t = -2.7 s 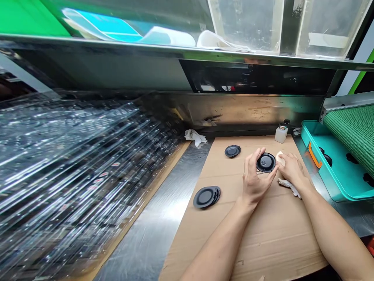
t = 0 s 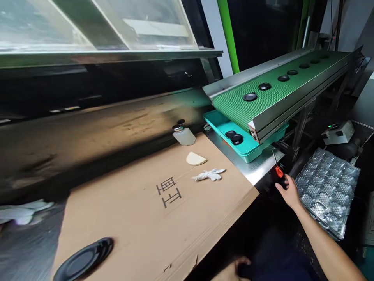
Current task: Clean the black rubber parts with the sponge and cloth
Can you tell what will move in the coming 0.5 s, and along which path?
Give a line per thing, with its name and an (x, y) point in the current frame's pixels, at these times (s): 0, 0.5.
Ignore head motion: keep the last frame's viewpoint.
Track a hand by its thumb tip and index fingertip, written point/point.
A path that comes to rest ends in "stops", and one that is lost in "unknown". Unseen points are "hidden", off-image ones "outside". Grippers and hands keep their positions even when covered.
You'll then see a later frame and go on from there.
orange air blow gun: (279, 173) (302, 224)
right hand: (280, 184)/(284, 177) (281, 230)/(284, 226)

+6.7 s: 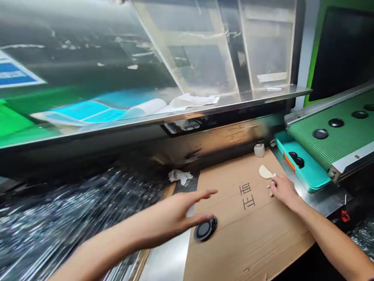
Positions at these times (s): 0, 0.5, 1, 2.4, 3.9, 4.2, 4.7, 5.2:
round black rubber part: (320, 133) (318, 136) (255, 161) (249, 178) (243, 177) (252, 180) (256, 185) (257, 184)
cream half-round sponge: (265, 172) (266, 167) (267, 162) (258, 174) (264, 169) stops
small white cloth: (272, 186) (278, 183) (278, 183) (278, 183) (277, 177) (261, 180) (256, 180) (257, 179)
left hand: (214, 213)/(218, 191) (323, 136)/(317, 130) (259, 154)/(257, 153) (243, 175)/(250, 171) (236, 176)/(242, 171) (245, 175)/(257, 176) (249, 174)/(261, 182) (250, 174)/(262, 181)

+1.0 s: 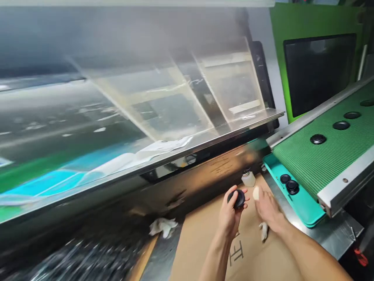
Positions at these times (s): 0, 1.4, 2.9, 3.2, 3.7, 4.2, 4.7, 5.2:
round black rubber part: (236, 199) (237, 217) (231, 217) (241, 220) (245, 226) (246, 224) (238, 224) (233, 221)
cream half-round sponge: (256, 193) (247, 209) (256, 199) stops
small white cloth: (264, 230) (264, 230) (263, 216) (237, 229) (237, 225) (240, 223) (250, 219) (253, 217)
left hand: (238, 191)/(239, 188) (229, 215)/(236, 209) (221, 218)/(228, 210) (230, 215)/(244, 215) (234, 214)/(248, 222) (235, 214)/(250, 221) (231, 221)/(242, 216) (224, 217)/(235, 214)
right hand: (258, 201)/(258, 188) (243, 222)/(242, 205) (273, 211)/(271, 208) (244, 215)/(246, 217) (242, 216)/(243, 218) (244, 217)/(245, 219) (251, 207)/(251, 210) (254, 204)/(255, 206)

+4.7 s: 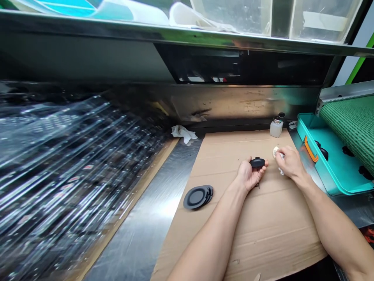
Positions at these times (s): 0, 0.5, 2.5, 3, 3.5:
stack of black rubber parts: (198, 197) (198, 197) hidden hidden (271, 273)
round black rubber part: (257, 163) (255, 158) hidden hidden (272, 268)
small white cloth: (280, 162) (282, 163) (296, 164) stops
orange air blow gun: (368, 237) (368, 237) (368, 237) outside outside
right hand: (278, 154)/(275, 157) (280, 154)/(279, 156) outside (363, 238)/(358, 230) outside

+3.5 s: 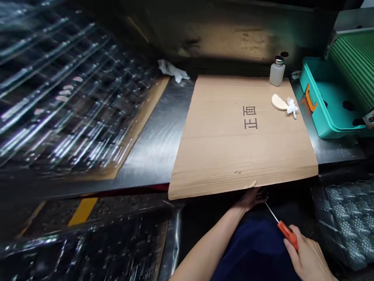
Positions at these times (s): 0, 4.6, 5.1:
orange air blow gun: (288, 234) (344, 172) (344, 172)
right hand: (290, 239)/(288, 230) (278, 141)/(274, 148) unknown

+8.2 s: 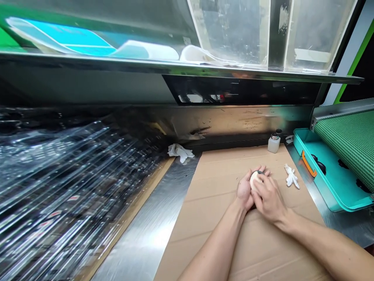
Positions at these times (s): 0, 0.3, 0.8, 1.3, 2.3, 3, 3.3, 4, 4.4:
round black rubber part: (257, 174) (254, 177) (256, 177) (259, 178) (249, 172) (245, 171) (260, 178) (267, 184) (266, 184)
cream half-round sponge: (255, 180) (257, 177) (264, 181) (267, 177) (275, 167) (272, 180) hidden hidden hidden
small white cloth: (291, 176) (291, 176) (291, 176) (291, 176) (291, 176) (282, 164) (268, 174) (274, 177) (276, 179)
left hand: (253, 168)/(262, 164) (253, 168)/(261, 165) (251, 167)/(261, 166) (255, 168)/(265, 167) (242, 169)/(251, 162) (236, 167)/(251, 163) (252, 166)/(268, 174) (263, 166)/(273, 185) (261, 166)/(272, 183)
right hand: (257, 182)/(254, 175) (258, 182)/(255, 177) (265, 181)/(260, 176) (266, 176)/(263, 174) (276, 168)/(276, 164) (282, 166)/(281, 166) (271, 173)/(265, 172) (270, 176)/(270, 179) (272, 178)/(272, 183)

